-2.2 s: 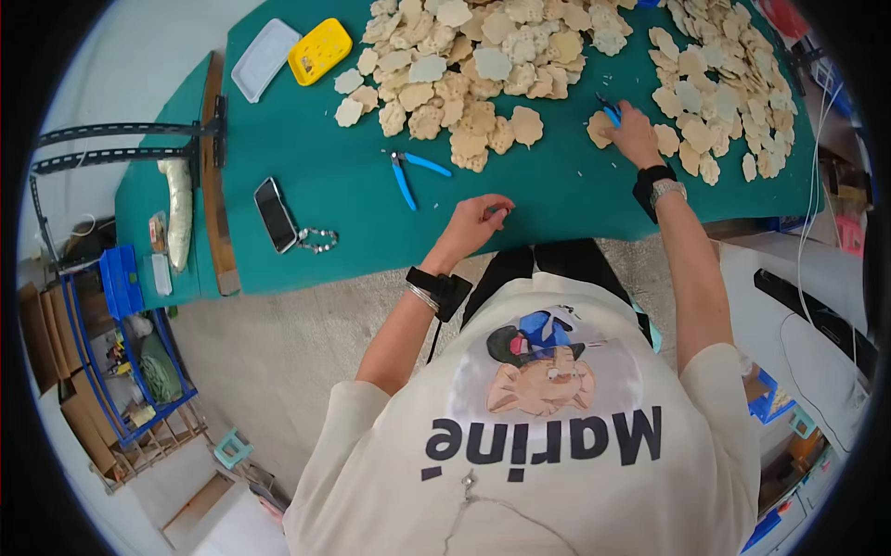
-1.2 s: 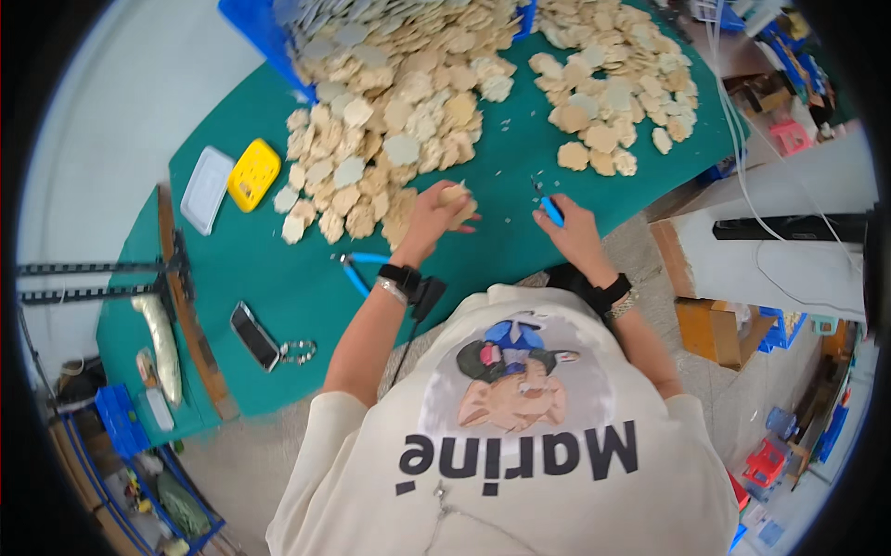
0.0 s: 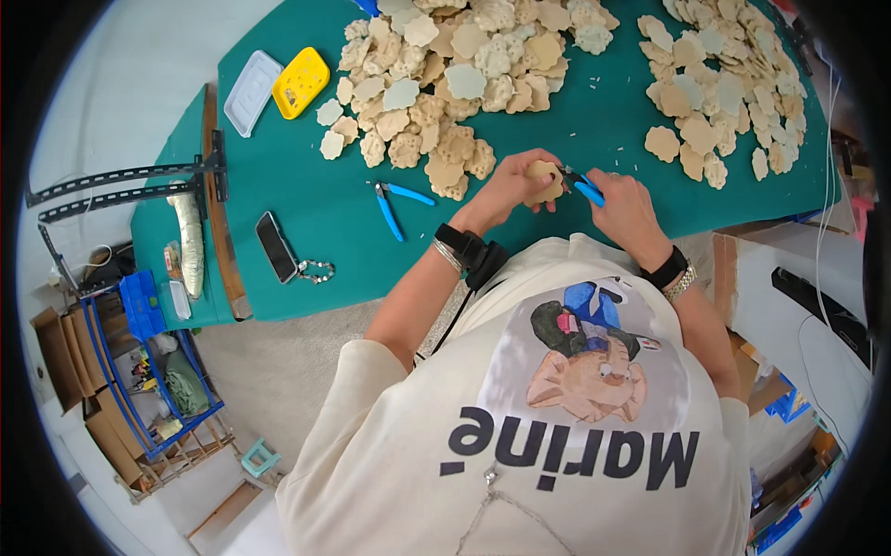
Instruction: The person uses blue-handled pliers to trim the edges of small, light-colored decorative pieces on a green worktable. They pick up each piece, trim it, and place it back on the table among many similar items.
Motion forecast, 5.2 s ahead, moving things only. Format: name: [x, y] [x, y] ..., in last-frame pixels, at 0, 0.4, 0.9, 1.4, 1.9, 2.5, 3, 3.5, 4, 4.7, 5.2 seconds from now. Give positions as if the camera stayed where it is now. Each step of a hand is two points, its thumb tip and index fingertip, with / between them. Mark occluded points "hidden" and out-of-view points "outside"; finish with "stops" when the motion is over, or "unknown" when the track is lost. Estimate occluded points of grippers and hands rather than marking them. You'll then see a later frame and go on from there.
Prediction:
blue-handled pliers: [585, 186] [636, 163] [618, 172] [583, 179] [575, 181] [576, 181] [613, 158] [586, 171] [572, 183] [569, 180] [585, 170]
tan flower-shaped piece: [543, 182] [574, 153] [574, 153] [574, 153] [574, 153] [574, 153] hidden hidden hidden hidden hidden
tan flower-shaped piece: hidden hidden [441, 132] [512, 146] [526, 157] [528, 160] [571, 156] stops
tan flower-shaped piece: hidden hidden hidden [449, 175] [449, 175] [449, 175] [449, 175] [474, 157] [500, 156] [522, 162] [519, 161]
left hand: [554, 178]/[562, 172] [530, 155]/[532, 126] [453, 141]/[439, 137] [512, 149]/[510, 133] [533, 166]/[528, 142] [536, 168]/[531, 147] [510, 170]/[506, 141] [479, 154]/[462, 134] [505, 150]/[503, 138] [532, 158]/[535, 139] [530, 157]/[534, 137]
right hand: [589, 193]/[594, 186] [621, 158]/[631, 156] [606, 171]/[617, 161] [566, 187]/[577, 170] [564, 190]/[580, 176] [575, 186]/[579, 171] [596, 157]/[609, 153] [572, 172]/[582, 157] [555, 191]/[570, 177] [558, 187]/[572, 173] [572, 170]/[584, 160]

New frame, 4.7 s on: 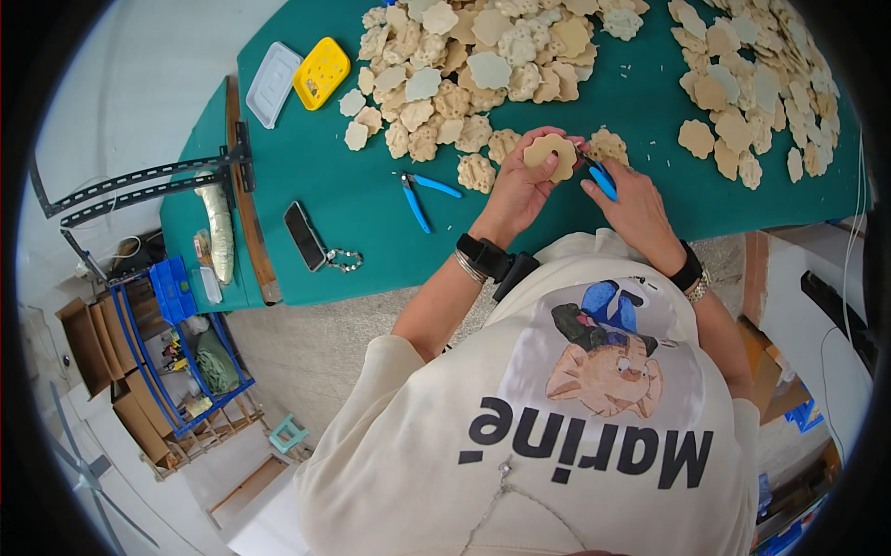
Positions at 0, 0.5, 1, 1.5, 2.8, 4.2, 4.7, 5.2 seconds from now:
blue-handled pliers: [599, 175] [616, 165] [633, 155] [630, 159] [601, 175] [596, 180] [594, 189] [593, 188]
tan flower-shaped piece: [550, 156] [547, 153] [579, 153] stops
tan flower-shaped piece: [505, 146] [505, 146] [513, 153] [510, 133] [553, 158] [653, 93] stops
tan flower-shaped piece: [476, 172] [476, 172] [476, 172] [476, 172] [476, 172] [512, 179] [539, 178] [541, 179]
left hand: [559, 152]/[562, 132] [558, 151]/[561, 130] [501, 163]/[518, 135] [505, 153]/[510, 122] [558, 168]/[564, 139] [526, 179]/[520, 172] [552, 179]/[555, 167] [552, 179]/[555, 168]
right hand: [587, 183]/[602, 167] [602, 165]/[614, 154] [613, 149]/[628, 148] [610, 152]/[627, 150] [591, 181]/[603, 165] [582, 185]/[591, 164] [580, 196]/[587, 171] [581, 196]/[591, 175]

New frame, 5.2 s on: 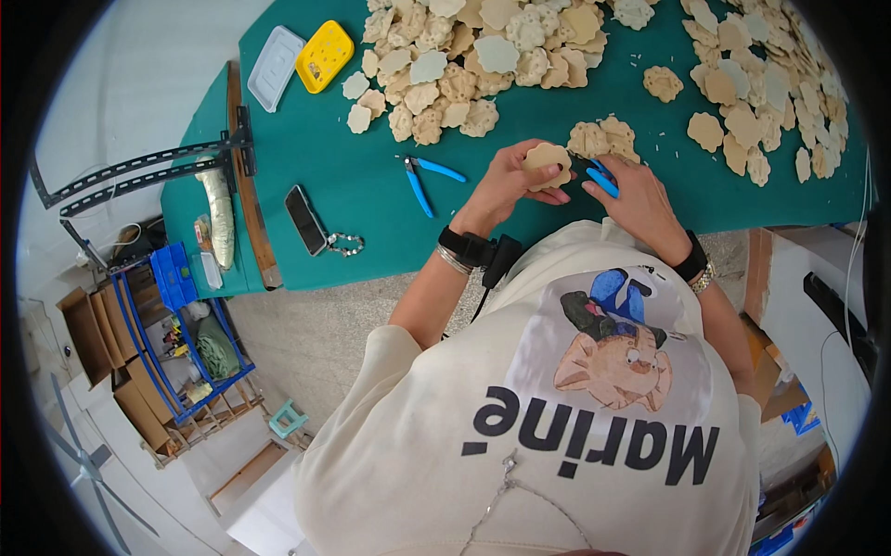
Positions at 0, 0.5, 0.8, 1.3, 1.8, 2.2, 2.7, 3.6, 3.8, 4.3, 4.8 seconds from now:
blue-handled pliers: [600, 177] [600, 178] [613, 163] [625, 151] [607, 160] [600, 168] [600, 171] [645, 143] [636, 145] [612, 154] [610, 158]
tan flower-shaped piece: [547, 165] [548, 168] [557, 158] [622, 124] stops
cream flower-shaped piece: [479, 118] [479, 118] [479, 118] [476, 114] [529, 130] [555, 157] [556, 158] [602, 101] stops
pale green flower-shaped piece: [496, 53] [496, 53] [496, 53] [496, 53] [496, 53] [496, 53] [496, 53] [496, 53] [511, 69] [555, 122] [564, 134]
left hand: [559, 166]/[562, 154] [562, 169]/[564, 158] [570, 161]/[574, 147] [489, 133]/[475, 110] [523, 129]/[520, 129] [555, 154]/[568, 140] [550, 155]/[564, 142] [543, 107]/[554, 78] [494, 65]/[513, 41] [566, 123]/[569, 107] [571, 136]/[581, 118]
right hand: [588, 184]/[598, 163] [593, 182]/[601, 170] [604, 164]/[611, 154] [610, 148]/[623, 132] [599, 162]/[608, 144] [592, 176]/[602, 152] [595, 182]/[603, 158] [629, 139]/[640, 127] [622, 141]/[633, 126] [599, 157]/[611, 135] [598, 164]/[610, 139]

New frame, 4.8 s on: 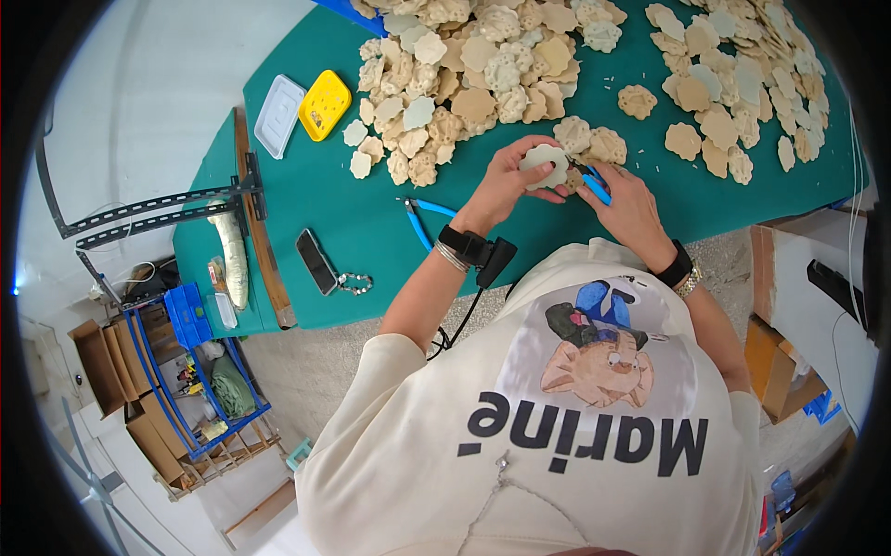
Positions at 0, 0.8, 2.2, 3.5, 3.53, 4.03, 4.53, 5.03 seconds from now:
blue-handled pliers: [593, 182] [603, 176] [596, 182] [613, 167] [612, 167] [605, 172] [593, 181] [593, 184]
pale green flower-shaped piece: [544, 165] [551, 163] [507, 152] stops
tan flower-shaped piece: [473, 104] [473, 104] [550, 166] [563, 185] stops
cream flower-shaped piece: hidden hidden hidden hidden hidden [511, 130] [548, 175] [549, 175]
left hand: [552, 166]/[561, 148] [560, 165]/[565, 150] [562, 166]/[569, 153] [524, 112]/[506, 95] [524, 113]/[505, 93] [521, 134]/[522, 119] [559, 170]/[565, 156] [561, 172]/[566, 159]
right hand: [581, 189]/[592, 164] [592, 179]/[601, 168] [583, 189]/[596, 168] [603, 168]/[614, 158] [602, 168]/[614, 158] [594, 175]/[606, 158] [586, 190]/[595, 166] [587, 193]/[594, 169]

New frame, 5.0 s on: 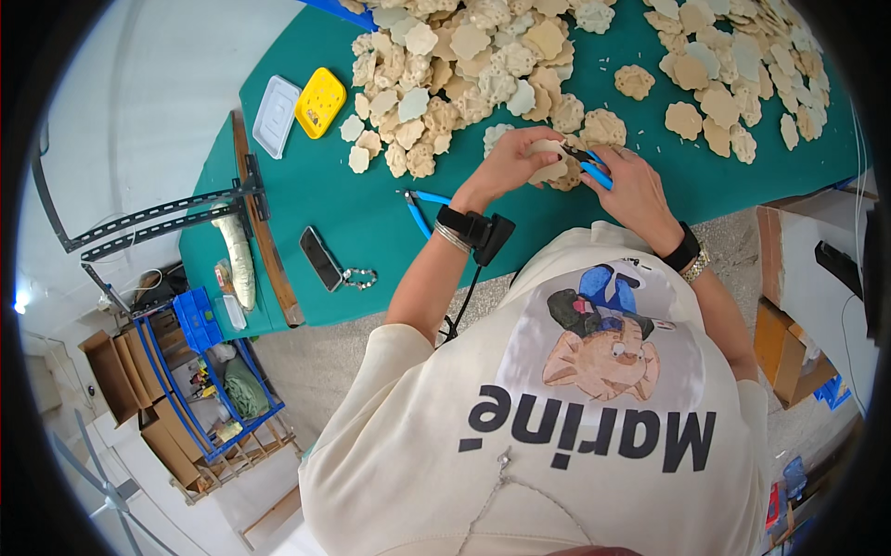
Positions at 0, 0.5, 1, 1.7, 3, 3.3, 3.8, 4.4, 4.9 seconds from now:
blue-handled pliers: [593, 167] [593, 171] [610, 155] [606, 159] [597, 166] [613, 151] [612, 152] [598, 164] [600, 162]
cream flower-shaped piece: [496, 83] [496, 83] [497, 86] [490, 128] [547, 152] [558, 151] [563, 191] stops
pale blue-green flower-shaped piece: [521, 97] [521, 97] [521, 97] [521, 97] [521, 97] [521, 97] [519, 107] [553, 153] [554, 154]
left hand: [560, 157]/[565, 142] [561, 159]/[566, 150] [505, 91]/[491, 80] [505, 131]/[501, 108] [556, 153]/[560, 137] [565, 152]/[572, 142] [521, 114]/[511, 86] [566, 154]/[570, 140] [568, 151]/[573, 141]
right hand: [588, 177]/[594, 152] [590, 173]/[598, 167] [598, 158]/[609, 142] [595, 162]/[606, 146] [591, 168]/[598, 155] [603, 155]/[611, 142] [602, 153]/[612, 141] [589, 169]/[599, 146] [599, 168]/[600, 150]

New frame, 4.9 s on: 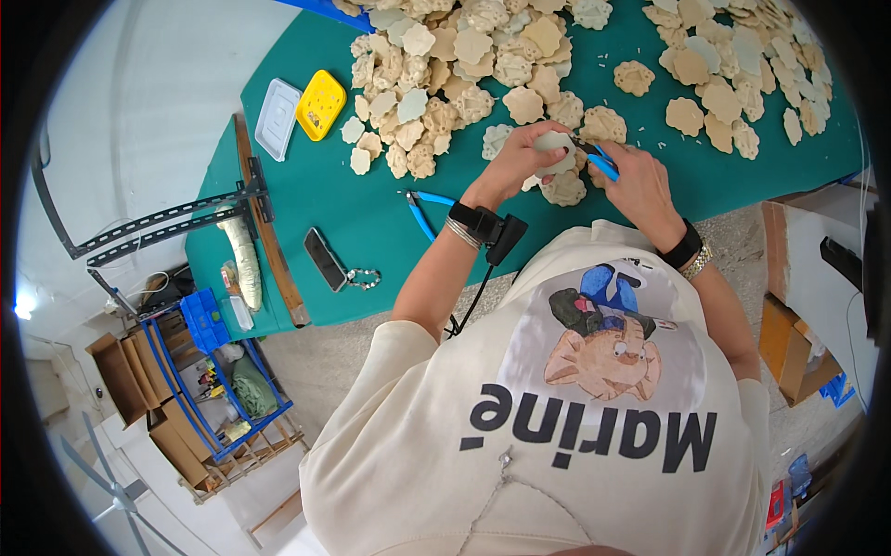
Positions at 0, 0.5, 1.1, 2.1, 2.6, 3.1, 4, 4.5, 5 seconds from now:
blue-handled pliers: [600, 160] [619, 142] [598, 158] [599, 160] [621, 141] [608, 149] [597, 162] [623, 137] [612, 142]
pale blue-green flower-shaped piece: [554, 153] [601, 191] stops
tan flower-shaped piece: [523, 104] [527, 107] [547, 136] [555, 142] [554, 131] hidden hidden hidden hidden
cream flower-shaped piece: hidden hidden [514, 71] [514, 71] [512, 66] [543, 141] [552, 158] [562, 156] [562, 156]
beige flower-shaped piece: hidden hidden [545, 86] [545, 86] [545, 86] [545, 86] [545, 86] [544, 84] [564, 114]
left hand: [568, 150]/[573, 139] [524, 116]/[533, 94] [566, 147]/[569, 131] [572, 147]/[576, 134] [519, 90]/[518, 62] [542, 124]/[550, 120] [570, 161]/[573, 148] [554, 94]/[525, 95] [572, 119]/[574, 100]
right hand: [599, 166]/[600, 148] [609, 144]/[619, 129] [587, 165]/[597, 143] [595, 166]/[600, 151] [611, 144]/[621, 133] [599, 154]/[607, 134] [602, 168]/[598, 150] [614, 139]/[624, 127] [607, 148]/[613, 125]

